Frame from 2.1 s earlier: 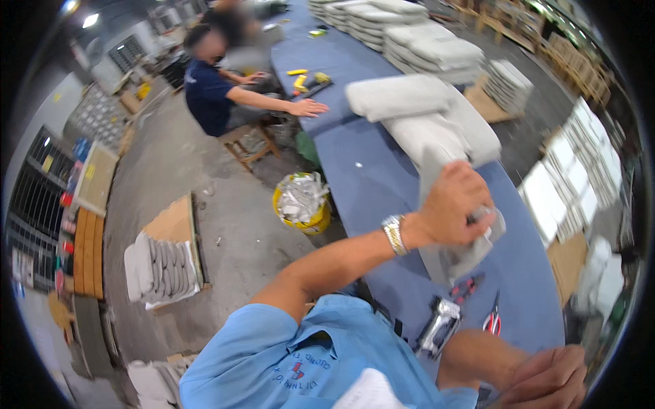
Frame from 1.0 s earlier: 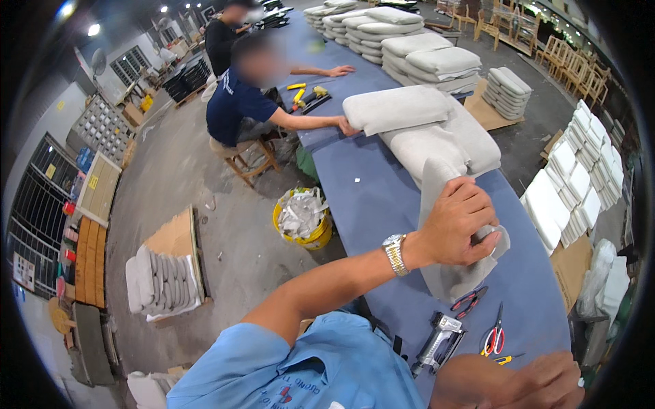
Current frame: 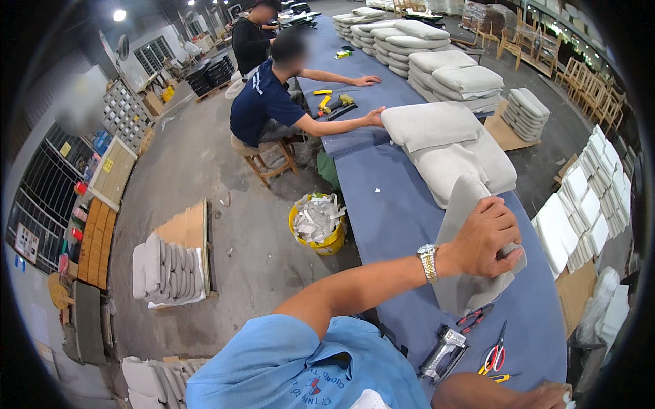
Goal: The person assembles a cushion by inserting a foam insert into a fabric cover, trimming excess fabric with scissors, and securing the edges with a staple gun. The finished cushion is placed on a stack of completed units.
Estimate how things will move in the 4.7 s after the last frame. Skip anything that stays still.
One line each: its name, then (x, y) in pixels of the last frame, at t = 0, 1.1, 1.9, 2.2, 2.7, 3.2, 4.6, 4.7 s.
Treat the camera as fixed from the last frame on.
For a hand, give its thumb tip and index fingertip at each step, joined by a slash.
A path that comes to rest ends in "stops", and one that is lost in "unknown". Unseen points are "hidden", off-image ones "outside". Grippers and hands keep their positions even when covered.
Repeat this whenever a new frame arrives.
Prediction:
grey fabric-covered cushion with white lining: (471, 245) (371, 252) (375, 278) (377, 281) (380, 280) (384, 301) (416, 258) (416, 258)
left hand: (516, 254)/(513, 246) (295, 190)/(316, 201) (283, 255)/(298, 264) (284, 253)/(300, 259) (295, 259)/(304, 264) (310, 283)/(316, 290) (317, 348)/(317, 349) (315, 350)/(316, 351)

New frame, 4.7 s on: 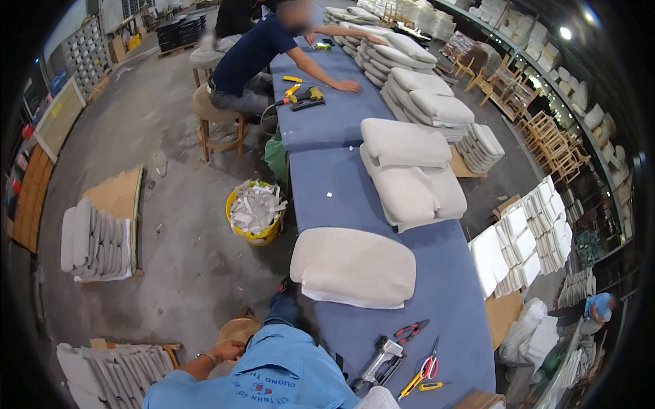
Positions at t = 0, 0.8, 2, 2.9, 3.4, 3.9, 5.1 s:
grey fabric-covered cushion with white lining: (353, 266) (353, 266) (353, 266) (353, 266) (353, 266) (353, 266) (383, 278)
left hand: (249, 349)/(248, 350) (241, 335)/(242, 319) (199, 277)/(200, 272) (260, 272)/(254, 266) (261, 283)/(253, 279) (279, 242)/(272, 240) (328, 255)/(333, 267)
right hand: (352, 369)/(352, 369) (377, 342)/(379, 338) (310, 327)/(316, 328) (337, 338)/(344, 334) (330, 379)/(335, 377) (263, 379)/(268, 374) (404, 291)/(390, 290)

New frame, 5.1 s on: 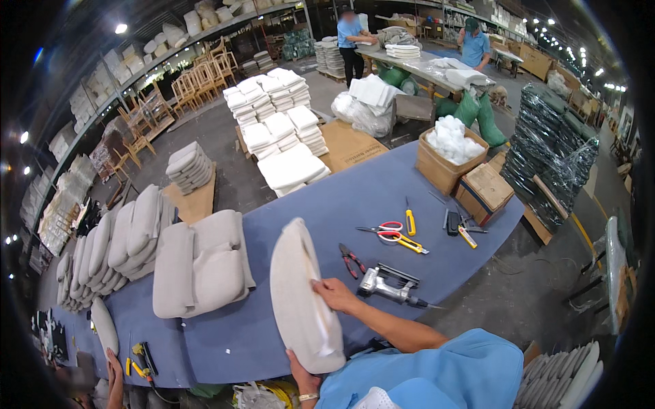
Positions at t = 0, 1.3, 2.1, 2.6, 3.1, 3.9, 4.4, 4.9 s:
grey fabric-covered cushion with white lining: (304, 299) (291, 309) (306, 279) (323, 272) (338, 266) (326, 283) (319, 284) (313, 279)
red and white handled scissors: (385, 230) (385, 230) (391, 232) (384, 208) (264, 209) (240, 237) (331, 221) (339, 282)
left hand: (289, 350)/(301, 342) (216, 318)/(204, 310) (288, 250)/(255, 247) (328, 239)/(298, 227) (331, 265)/(299, 230) (284, 274)/(281, 270) (274, 277)/(271, 281) (275, 277)/(268, 284)
right hand: (312, 283)/(315, 292) (366, 273)/(361, 274) (400, 235)/(394, 227) (378, 225)/(373, 203) (271, 221)/(253, 204) (251, 250)/(235, 239) (322, 249)/(309, 228) (338, 294)/(332, 294)

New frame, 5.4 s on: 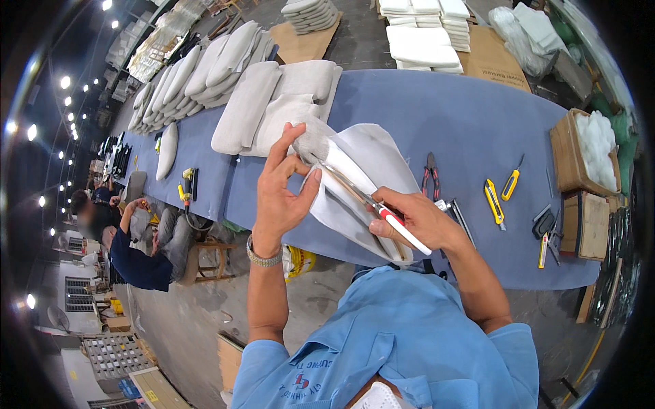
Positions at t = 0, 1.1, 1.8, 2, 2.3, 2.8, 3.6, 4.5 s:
grey fabric-covered cushion with white lining: (353, 189) (351, 197) (348, 198) (348, 199) (348, 198) (352, 194) (346, 202) (348, 221)
red and white handled scissors: (383, 212) (375, 215) (372, 217) (374, 219) (377, 215) (377, 211) (458, 196) (490, 212)
left hand: (316, 173)/(303, 179) (321, 186)/(308, 195) (309, 189)/(296, 200) (308, 189)/(294, 199) (315, 190)/(302, 200) (318, 186)/(305, 195) (271, 161)/(281, 158) (266, 229)/(265, 227)
right hand: (367, 228)/(372, 211) (358, 234)/(364, 217) (355, 236)/(362, 220) (359, 235)/(365, 225) (358, 230)/(366, 220) (358, 232)/(365, 214) (446, 214)/(454, 194) (431, 172)/(413, 180)

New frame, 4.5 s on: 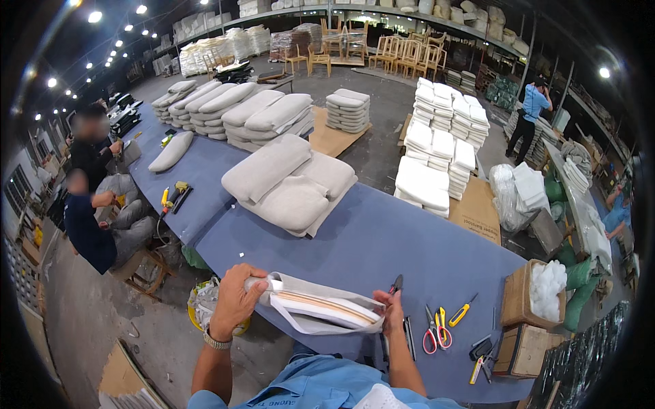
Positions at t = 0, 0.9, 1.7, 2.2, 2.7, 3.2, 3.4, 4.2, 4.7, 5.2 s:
grey fabric-covered cushion with white lining: (319, 305) (347, 268) (343, 273) (343, 277) (343, 279) (344, 281) (342, 282) (347, 288) stops
silver pneumatic staple gun: (401, 339) (401, 339) (401, 339) (401, 339) (407, 330) (342, 324) (340, 325) (329, 334) (335, 333) (329, 334)
left hand: (265, 278)/(260, 277) (328, 316)/(314, 301) (312, 324)/(308, 304) (308, 325)/(306, 303) (311, 326)/(309, 303) (313, 332)/(314, 307) (312, 332)/(313, 306) (314, 338)/(314, 313) (317, 335)/(308, 310) (315, 342)/(311, 315)
right hand: (395, 291)/(376, 293) (347, 267)/(349, 257) (320, 321)/(321, 315) (375, 327)/(379, 317) (403, 344)/(416, 329) (339, 342)/(344, 331) (336, 340)/(341, 329) (336, 351)/(335, 333) (339, 350)/(342, 335) (339, 357)/(337, 339)

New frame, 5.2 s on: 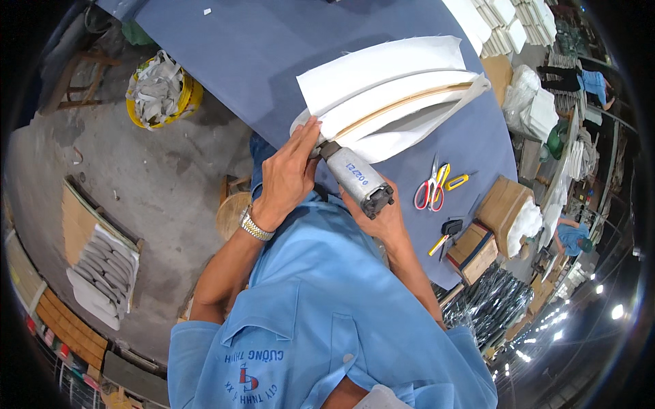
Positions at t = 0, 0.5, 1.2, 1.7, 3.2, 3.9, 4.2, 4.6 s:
grey fabric-covered cushion with white lining: (389, 102) (390, 101) (395, 102) (383, 76) (405, 107) (330, 144) (337, 140) (349, 151)
silver pneumatic staple gun: (355, 178) (388, 205) (456, 238) (456, 238) (456, 238) (456, 238) (456, 238) (438, 198)
left hand: (308, 161)/(317, 121) (305, 156)/(312, 122) (306, 165)/(305, 126) (285, 144)/(282, 117) (392, 108)/(460, 42) (383, 135)/(426, 111) (386, 140)/(417, 112) (381, 139)/(410, 124)
right hand: (343, 199)/(346, 168) (354, 213)/(366, 187) (440, 95)/(465, 98) (477, 75)/(457, 65) (449, 112)/(423, 82) (401, 136)/(386, 126) (398, 136)/(385, 126) (377, 189)/(391, 185)

